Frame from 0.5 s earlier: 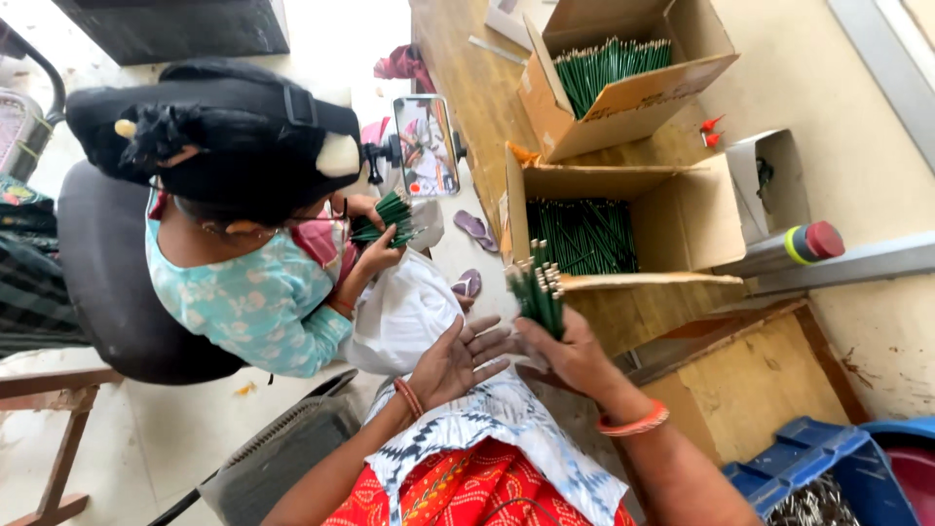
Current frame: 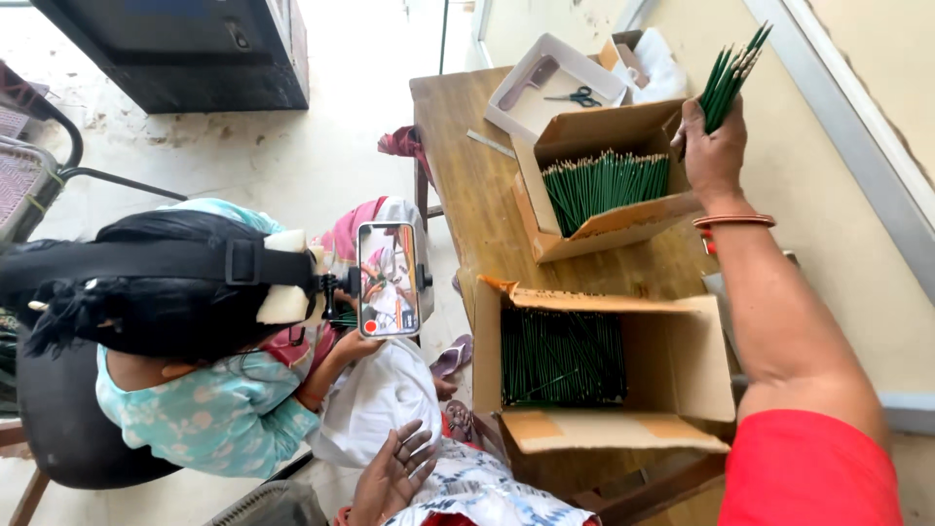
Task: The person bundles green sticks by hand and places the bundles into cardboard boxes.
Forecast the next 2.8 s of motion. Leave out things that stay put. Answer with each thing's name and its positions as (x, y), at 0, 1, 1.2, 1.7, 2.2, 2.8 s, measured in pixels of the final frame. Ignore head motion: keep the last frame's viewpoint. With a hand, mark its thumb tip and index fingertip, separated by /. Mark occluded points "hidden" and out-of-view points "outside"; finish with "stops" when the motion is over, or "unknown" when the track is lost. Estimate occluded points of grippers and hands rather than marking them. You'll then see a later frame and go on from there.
bundle of green sticks: (725, 88) (633, 174) hidden hidden hidden hidden
left hand: (389, 432)/(418, 424) (388, 408)/(410, 402) (401, 405)/(423, 398) (429, 402)/(450, 397) (387, 429)/(411, 418) (390, 436)/(413, 429)
right hand: (683, 104)/(694, 106) (602, 185)/(642, 175) (616, 167)/(632, 152) (588, 342)/(604, 332) (509, 337)/(521, 337) (513, 327)/(532, 314)

